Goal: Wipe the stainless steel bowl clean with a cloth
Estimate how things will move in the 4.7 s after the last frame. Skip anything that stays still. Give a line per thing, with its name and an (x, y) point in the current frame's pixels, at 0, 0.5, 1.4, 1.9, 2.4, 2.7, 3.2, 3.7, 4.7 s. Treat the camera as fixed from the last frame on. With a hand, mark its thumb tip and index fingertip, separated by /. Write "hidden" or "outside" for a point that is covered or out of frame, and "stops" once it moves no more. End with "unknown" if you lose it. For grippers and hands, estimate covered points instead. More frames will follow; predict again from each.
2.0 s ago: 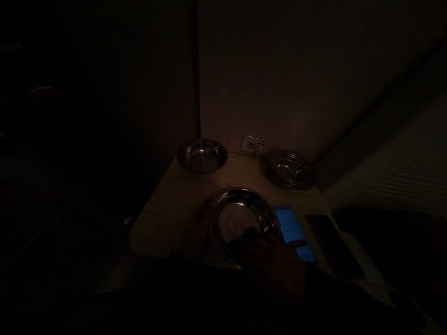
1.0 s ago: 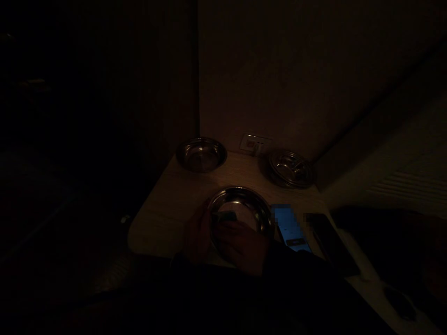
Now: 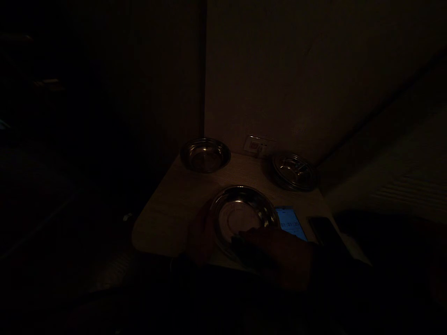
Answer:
dark teal cloth: (244, 248) (242, 246) (220, 234) (223, 231) (235, 243) (238, 243) (230, 219) (225, 223) (224, 218)
left hand: (211, 208)/(215, 199) (210, 209)/(214, 200) (209, 208)/(211, 200) (211, 209)/(213, 200) (206, 221)/(204, 209) (213, 205)/(208, 197) (210, 206)/(213, 198) stops
right hand: (260, 265)/(238, 235) (243, 261)/(230, 249) (217, 250)/(209, 236) (218, 244)/(215, 231) (238, 258)/(227, 251) (243, 261)/(231, 257) (234, 225)/(227, 211) (226, 237)/(217, 228) (225, 230)/(220, 222)

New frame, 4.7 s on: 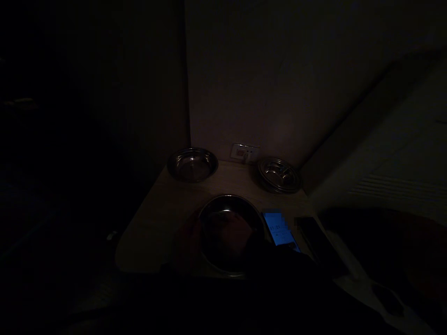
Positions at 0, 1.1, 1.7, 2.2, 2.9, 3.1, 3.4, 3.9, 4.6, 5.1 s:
stainless steel bowl: (231, 234) (232, 234) (231, 233) (234, 231) (235, 227) (234, 225) (237, 226) (234, 224) stops
dark teal cloth: (214, 227) (216, 251) (233, 254) (229, 250) (222, 244) (218, 228) (237, 246) (220, 216) (220, 224) (218, 219)
right hand: (215, 239)/(210, 232) (219, 259)/(212, 263) (235, 269)/(225, 263) (233, 270)/(220, 262) (222, 264)/(212, 249) (210, 244)/(204, 225) (238, 266)/(229, 254) (217, 233)/(209, 218) (214, 237)/(207, 230) (218, 224)/(210, 216)

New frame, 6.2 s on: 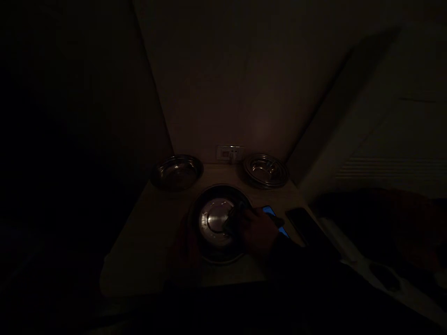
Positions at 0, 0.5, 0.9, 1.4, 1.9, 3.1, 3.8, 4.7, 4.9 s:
dark teal cloth: (236, 222) (209, 234) (227, 241) (223, 243) (223, 245) (212, 243) (208, 242) (207, 243) (219, 245)
right hand: (241, 229)/(235, 227) (201, 260)/(195, 240) (226, 264)/(220, 251) (222, 266)/(216, 252) (222, 267)/(215, 252) (209, 254)/(203, 245) (208, 261)/(200, 245) (199, 260)/(195, 245) (212, 272)/(209, 253)

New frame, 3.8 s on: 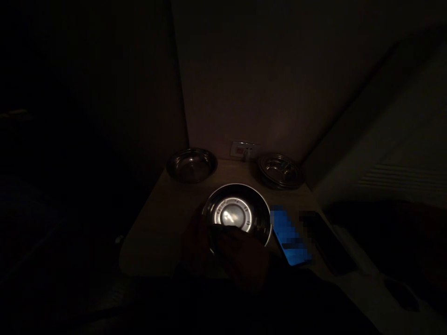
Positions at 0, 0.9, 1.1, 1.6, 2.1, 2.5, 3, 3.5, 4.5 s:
dark teal cloth: (221, 235) (219, 236) (231, 240) (220, 237) (231, 241) (227, 242) (219, 233) (226, 239) (220, 234)
right hand: (220, 253)/(212, 238) (211, 252)/(207, 237) (223, 264)/(220, 247) (211, 257)/(207, 240) (225, 261)/(219, 249) (220, 263)/(214, 246) (211, 254)/(209, 236) (221, 259)/(216, 244) (212, 255)/(207, 236)

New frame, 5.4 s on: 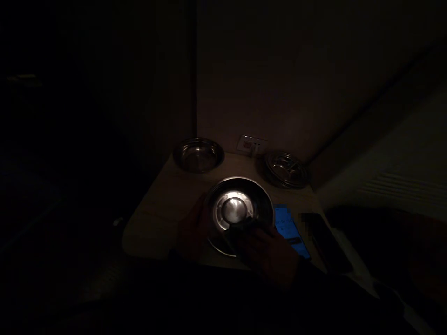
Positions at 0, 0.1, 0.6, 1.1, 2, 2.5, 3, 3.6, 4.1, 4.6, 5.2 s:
stainless steel bowl: (240, 217) (241, 219) (241, 221) (242, 217) (239, 214) (240, 213) (240, 214) (237, 214) (237, 215) (238, 215) (239, 208)
dark teal cloth: (242, 232) (245, 234) (245, 234) (235, 237) (225, 232) (240, 229) (235, 228) (233, 231) (223, 227) (226, 233) (223, 222)
left hand: (205, 207)/(204, 193) (206, 207)/(206, 194) (208, 205)/(208, 195) (208, 209)/(205, 198) (201, 205)/(204, 200) (201, 205)/(202, 200) (201, 205)/(204, 201) (200, 207)/(203, 202) (201, 205)/(204, 202) (202, 201)/(207, 201) (206, 206)/(203, 197)
right hand: (241, 252)/(233, 241) (248, 249)/(238, 242) (249, 261)/(239, 244) (237, 252)/(227, 245) (226, 247)/(219, 236) (235, 248)/(229, 237) (229, 249)/(223, 235) (231, 251)/(226, 238) (216, 250)/(212, 232) (221, 249)/(219, 239) (215, 252)/(214, 224)

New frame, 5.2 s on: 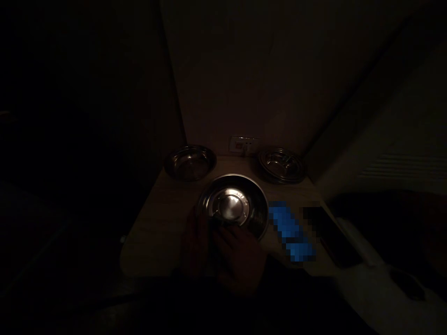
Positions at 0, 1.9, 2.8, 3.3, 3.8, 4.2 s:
stainless steel bowl: (233, 213) (247, 228) (247, 228) (247, 228) (247, 228) (239, 225)
dark teal cloth: (221, 229) (256, 235) (257, 234) (267, 229) (268, 225) (271, 213)
left hand: (201, 215)/(198, 205) (231, 223)/(228, 222) unknown
right hand: (215, 262)/(211, 232) (306, 221)/(270, 212) (275, 229)/(269, 212) (285, 213)/(283, 204) (277, 230)/(268, 201) (282, 222)/(269, 202)

